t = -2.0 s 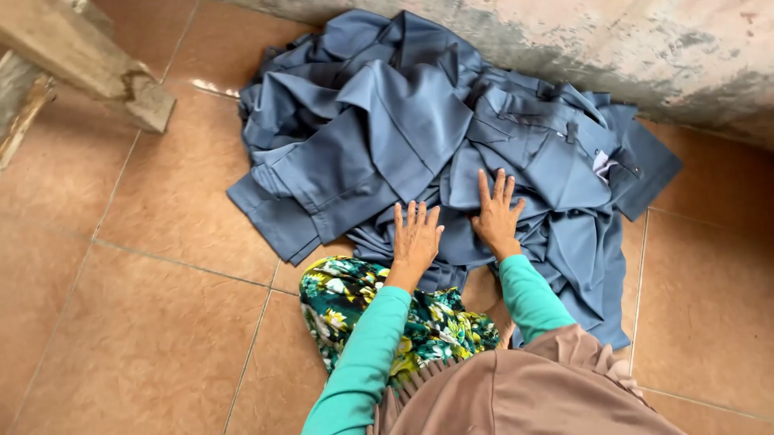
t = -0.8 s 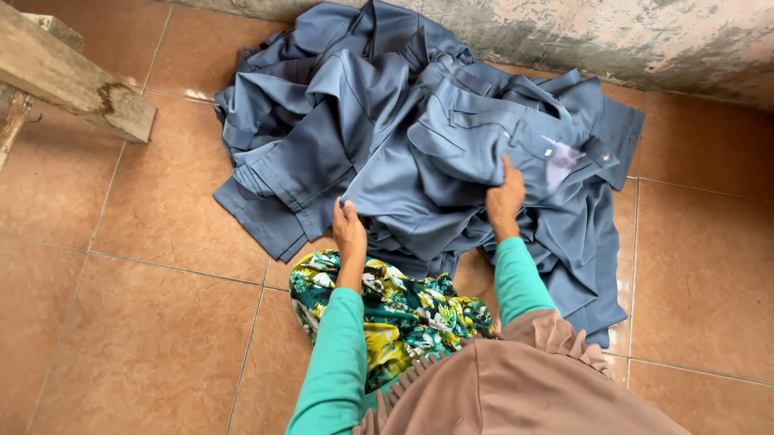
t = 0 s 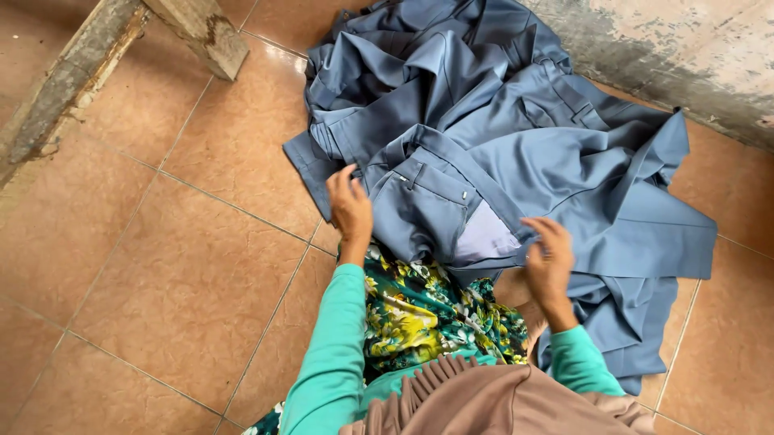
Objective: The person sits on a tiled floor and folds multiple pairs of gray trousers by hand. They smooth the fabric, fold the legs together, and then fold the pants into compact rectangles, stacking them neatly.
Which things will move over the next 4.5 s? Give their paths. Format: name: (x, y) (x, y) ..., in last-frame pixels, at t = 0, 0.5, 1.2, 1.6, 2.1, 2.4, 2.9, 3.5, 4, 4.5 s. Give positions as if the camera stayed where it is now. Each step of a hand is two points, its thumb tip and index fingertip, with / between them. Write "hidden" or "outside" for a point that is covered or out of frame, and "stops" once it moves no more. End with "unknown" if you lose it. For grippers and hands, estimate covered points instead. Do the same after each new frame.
gray-blue trousers: (520, 193) (527, 197) (453, 216) (455, 218) (428, 242) (350, 262) (279, 307) (284, 295) (217, 350) (194, 373)
left hand: (354, 182)/(353, 165) (412, 191)/(402, 182) (259, 235)/(242, 238) (276, 265)/(289, 269) (224, 283)/(238, 290) (179, 358)/(198, 362) outside (226, 367)/(251, 366) (221, 430)/outside (236, 384)/(262, 384)
right hand: (540, 247)/(523, 222) (505, 237)/(508, 229) (288, 232)/(286, 214) (311, 284)/(308, 270) (332, 295)/(296, 278) (308, 328)/(271, 321) (277, 362)/(252, 365) (285, 352)/(267, 349) (290, 348)/(269, 350) (283, 358)/(266, 351)

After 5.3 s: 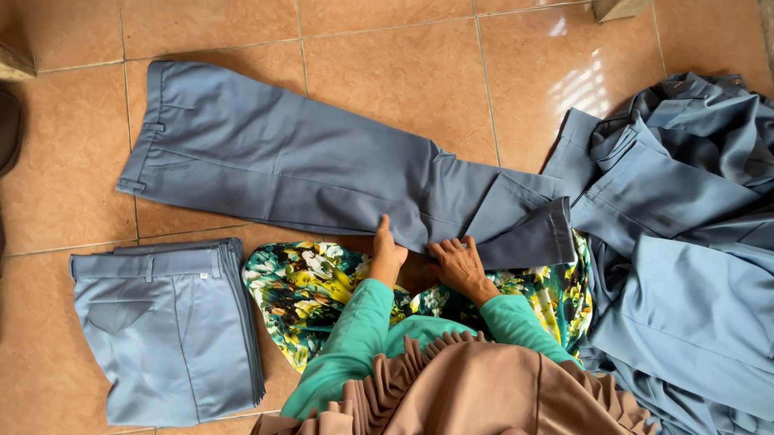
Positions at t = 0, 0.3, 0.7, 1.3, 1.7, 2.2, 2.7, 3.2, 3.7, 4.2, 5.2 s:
gray-blue trousers: (351, 175) (335, 158) (310, 162) (308, 159) (306, 163) (302, 166) (322, 163) (419, 157) (374, 158) (351, 158) (368, 162)
left hand: (388, 204)/(393, 214) (340, 166)/(353, 168) (276, 197)/(288, 201) (310, 201)/(309, 212) (301, 198)/(309, 208) (299, 202)/(309, 211) (329, 205)/(344, 215) (438, 203)/(444, 195) (488, 247)/(486, 234) (439, 217)/(444, 218) (384, 215)/(384, 198)
right hand: (429, 263)/(433, 247) (456, 231)/(455, 224) (432, 240)/(431, 210) (443, 168)/(451, 170) (453, 223)/(460, 214) (457, 207)/(474, 209) (497, 167)/(498, 168) (648, 147)/(652, 137) (490, 119)/(505, 83) (460, 173)/(463, 159) (501, 178)/(509, 185)

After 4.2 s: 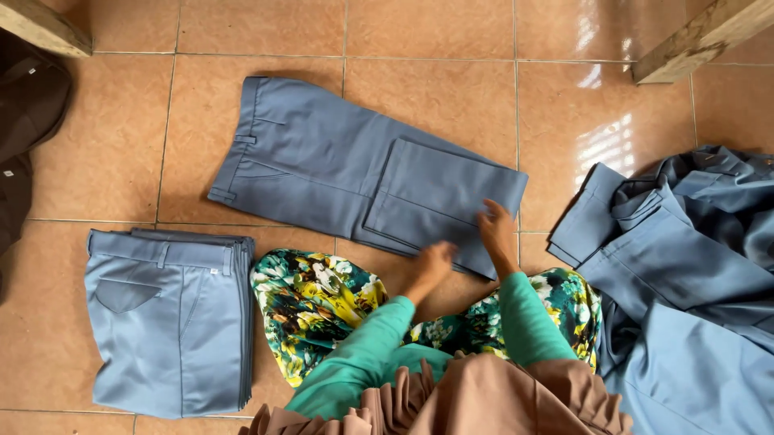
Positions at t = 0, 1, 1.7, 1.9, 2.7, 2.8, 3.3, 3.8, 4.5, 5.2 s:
gray-blue trousers: (375, 181) (390, 192) (413, 216) (417, 213) (424, 208) (426, 209) (380, 243) (428, 189) (428, 201) (427, 197)
left hand: (452, 252)/(456, 253) (398, 241)/(401, 225) (380, 208)/(393, 214) (357, 212)/(354, 222) (380, 246)/(352, 235) (383, 248)/(362, 241) (377, 267)/(358, 257) (447, 261)/(444, 281) (354, 244)/(330, 240) (438, 285)/(445, 256)
right hand: (478, 213)/(483, 199) (521, 229)/(527, 236) (408, 235)/(418, 230) (407, 250)/(409, 240) (453, 280)/(463, 234) (456, 282)/(467, 236) (459, 288)/(440, 267) (454, 253)/(455, 248) (469, 273)/(479, 260) (492, 179)/(515, 170)

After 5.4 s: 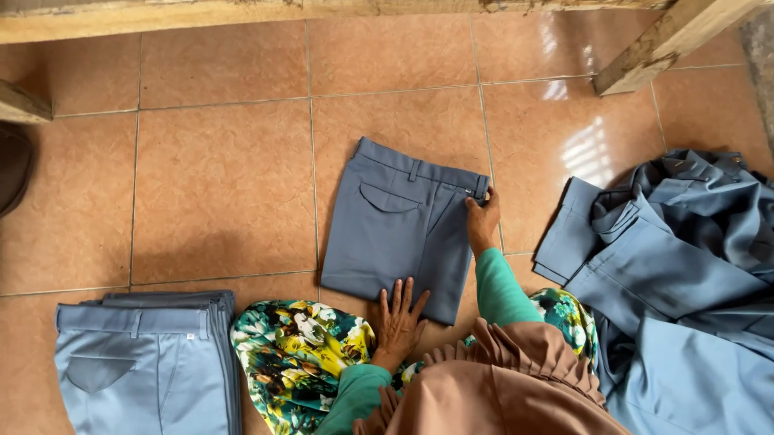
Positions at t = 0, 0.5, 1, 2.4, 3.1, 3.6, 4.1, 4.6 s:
gray-blue trousers: (403, 230) (408, 232) (403, 234) (66, 416) (150, 402) (135, 422) stops
left hand: (425, 319)/(428, 290) (410, 313)/(397, 298) (413, 290)/(396, 297) outside outside outside (179, 377)/(137, 379) (206, 342)/(165, 338)
right hand: (467, 198)/(488, 186) (465, 218)/(486, 208) (451, 241)/(464, 245) (126, 337)/(136, 300) (208, 365)/(216, 321) (212, 308)/(198, 298) (193, 370)/(156, 356) (224, 329)/(202, 304)

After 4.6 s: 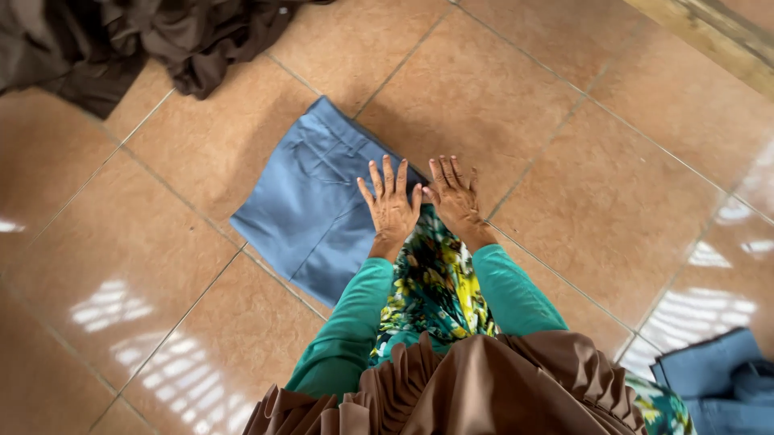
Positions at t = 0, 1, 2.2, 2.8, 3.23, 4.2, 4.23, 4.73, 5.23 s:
left hand: (419, 186)/(404, 160) (579, 272)/(576, 246) outside outside outside outside/(754, 423) (773, 432)/(744, 420) (715, 338)/(691, 321) (604, 254)/(574, 254)
right hand: (424, 190)/(432, 160) (585, 274)/(612, 264) outside outside outside outside outside outside/(685, 415) (642, 347)/(646, 315)

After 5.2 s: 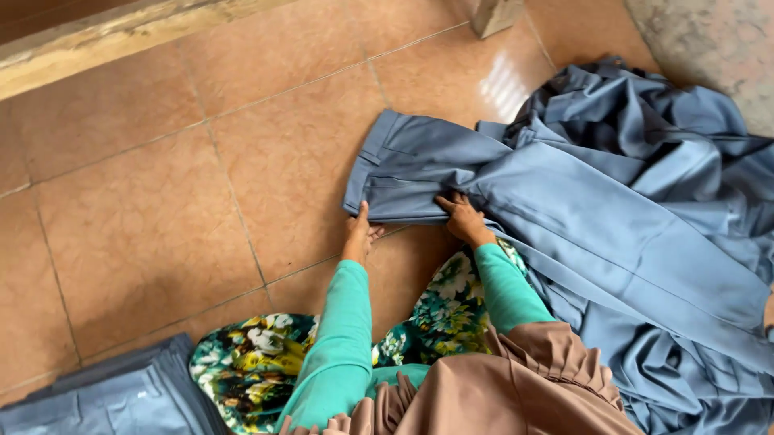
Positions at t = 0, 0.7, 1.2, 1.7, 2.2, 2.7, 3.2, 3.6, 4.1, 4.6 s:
gray-blue trousers: (556, 217) (374, 209) (355, 214) (352, 220) (260, 238) (260, 237) (258, 238) (246, 226) (267, 238) (264, 239)
left hand: (363, 199)/(359, 214) (225, 304)/(194, 286) (297, 272)/(313, 279) (255, 267)/(278, 276) (219, 300)/(190, 291) (273, 267)/(276, 286) (259, 258)/(269, 279) (215, 246)/(231, 254) (268, 279)/(250, 293) (307, 275)/(306, 262)
right hand: (454, 221)/(433, 198) (355, 262)/(343, 246) (340, 252)/(341, 248) (369, 271)/(356, 259) (366, 269)/(352, 257) (407, 221)/(422, 217) (425, 217)/(437, 220) (400, 158)/(406, 155) (439, 216)/(448, 210) (435, 187)/(441, 184)

